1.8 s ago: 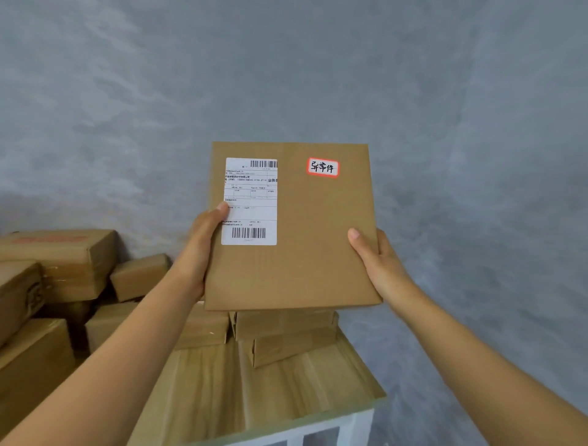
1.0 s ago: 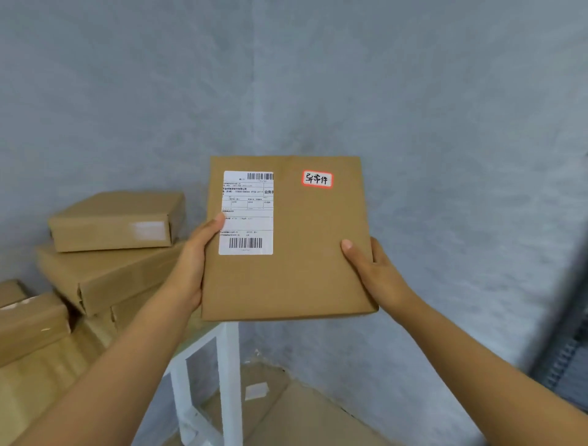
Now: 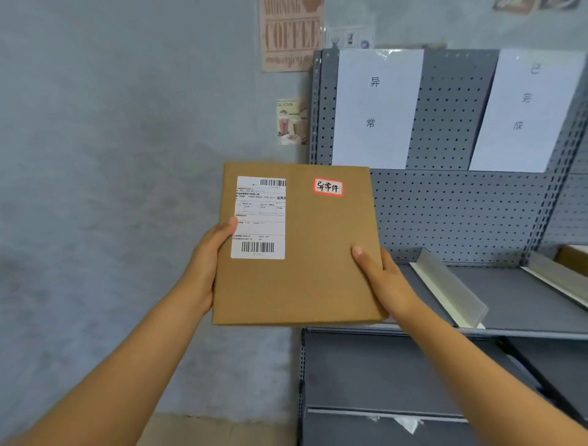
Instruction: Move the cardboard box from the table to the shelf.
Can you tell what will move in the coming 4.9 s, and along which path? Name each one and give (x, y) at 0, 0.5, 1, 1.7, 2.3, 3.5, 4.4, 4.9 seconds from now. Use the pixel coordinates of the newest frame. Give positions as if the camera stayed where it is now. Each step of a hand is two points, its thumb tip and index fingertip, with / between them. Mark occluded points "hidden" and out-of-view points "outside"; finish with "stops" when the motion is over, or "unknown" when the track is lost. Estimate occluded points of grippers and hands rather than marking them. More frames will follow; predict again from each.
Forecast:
flat cardboard box with 异常件 sticker: (299, 245) (361, 246) (370, 263) (377, 269) (388, 267) hidden hidden hidden
left hand: (238, 221)/(254, 220) (321, 231)/(325, 237) (337, 250)/(329, 252) (340, 252)/(329, 249) (217, 285)/(211, 276) outside outside outside
right hand: (354, 246)/(356, 246) (394, 243)/(394, 254) (397, 253)/(398, 268) (407, 256)/(413, 252) (276, 272)/(261, 255) outside outside outside

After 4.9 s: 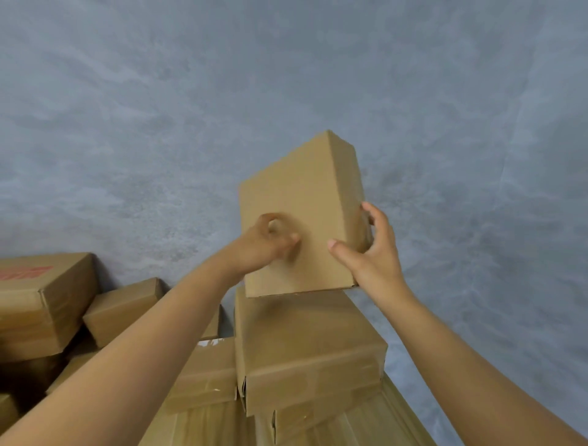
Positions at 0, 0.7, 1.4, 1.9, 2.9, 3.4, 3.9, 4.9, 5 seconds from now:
flat cardboard box with 处理中 sticker: (301, 217) (249, 238) (279, 232) (268, 215) (294, 247) (305, 272) (364, 354) hidden hidden
left hand: (300, 234)/(278, 212) (257, 227)/(212, 230) (204, 213)/(219, 232) (233, 219)/(211, 232) (246, 232)/(239, 220) (244, 258)/(259, 257) (231, 392)/(265, 366) unknown
right hand: (329, 241)/(364, 203) (270, 279)/(267, 246) (341, 238)/(327, 248) (308, 248)/(300, 262) (392, 235)/(366, 233) (424, 287)/(417, 257) outside unknown

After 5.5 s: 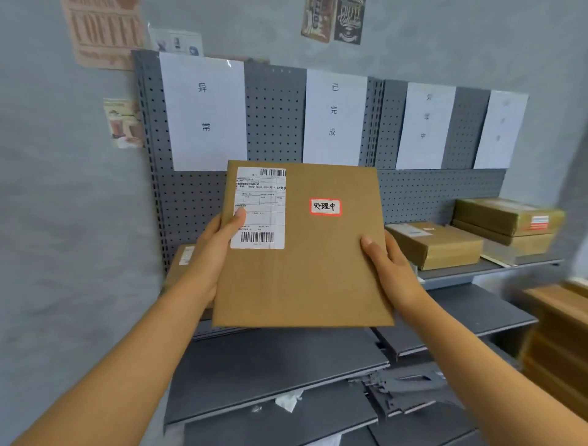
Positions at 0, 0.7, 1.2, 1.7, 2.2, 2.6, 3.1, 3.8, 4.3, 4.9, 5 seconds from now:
flat cardboard box with 处理中 sticker: (303, 245) (431, 209) (472, 204) (468, 206) (460, 214) (453, 218) (448, 219) (466, 210) hidden hidden hidden
left hand: (246, 209)/(249, 207) (391, 187)/(377, 196) (433, 198)/(421, 202) (430, 202)/(422, 206) (419, 206)/(422, 213) (414, 211)/(418, 216) (412, 210)/(407, 219) (382, 214)/(371, 210) (276, 249)/(255, 239) outside outside
right hand: (366, 238)/(364, 226) (469, 205)/(464, 202) (495, 195)/(485, 204) (477, 202)/(471, 206) (463, 205)/(456, 214) (456, 208)/(453, 220) (450, 207)/(451, 215) (395, 208)/(382, 196) (306, 234)/(284, 224) outside outside

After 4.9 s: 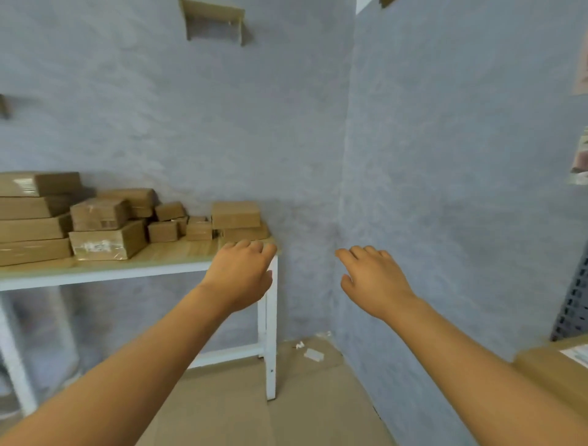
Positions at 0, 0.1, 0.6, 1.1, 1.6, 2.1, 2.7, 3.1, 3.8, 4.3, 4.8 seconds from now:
flat cardboard box with 已完成 sticker: (236, 214) (236, 214) (236, 214) (236, 214) (236, 214) (234, 211) (228, 179) (223, 165) (211, 178) (211, 179) (217, 176)
left hand: (273, 265)/(272, 248) (265, 253)/(264, 238) (237, 221)/(236, 213) (216, 210)/(216, 204) (217, 207)/(215, 204) (218, 209)/(215, 216) (210, 182)/(211, 184) (228, 172)/(218, 169) (203, 172)/(198, 179) (190, 174)/(195, 182) (196, 177)/(197, 190)
right hand: (346, 269)/(336, 247) (331, 258)/(322, 239) (285, 229)/(279, 223) (255, 214)/(252, 210) (252, 210)/(254, 206) (249, 208)/(253, 212) (247, 184)/(244, 188) (226, 177)/(243, 169) (222, 189)/(223, 183) (234, 183)/(233, 188) (230, 186)/(235, 191)

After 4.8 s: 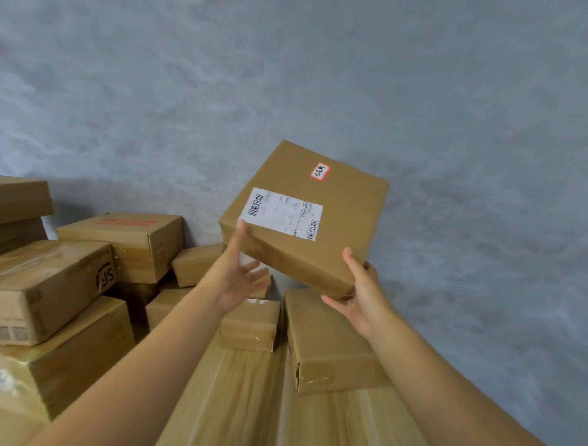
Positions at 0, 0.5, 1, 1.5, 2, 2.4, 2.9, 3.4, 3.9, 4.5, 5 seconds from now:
flat cardboard box with 已完成 sticker: (306, 218) (298, 209) (314, 235) (356, 274) (420, 371) outside hidden hidden hidden hidden hidden
left hand: (248, 221)/(253, 244) (249, 191)/(251, 195) (263, 209)/(279, 223) (304, 240)/(318, 253) (340, 302)/(361, 312) outside unknown
right hand: (341, 251)/(349, 257) (371, 223)/(386, 221) (387, 226)/(362, 233) (435, 273)/(401, 277) (582, 431)/(515, 403) unknown

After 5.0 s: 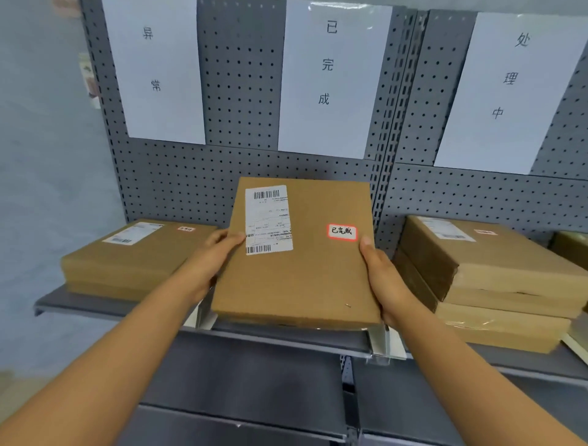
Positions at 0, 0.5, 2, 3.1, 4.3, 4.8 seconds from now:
flat cardboard box with 已完成 sticker: (301, 252) (292, 271) (297, 278) hidden hidden hidden
left hand: (247, 233)/(245, 234) (259, 252)/(251, 248) (264, 253)/(254, 241) outside outside outside
right hand: (363, 233)/(352, 246) (341, 253)/(335, 266) (338, 262)/(343, 250) outside outside outside

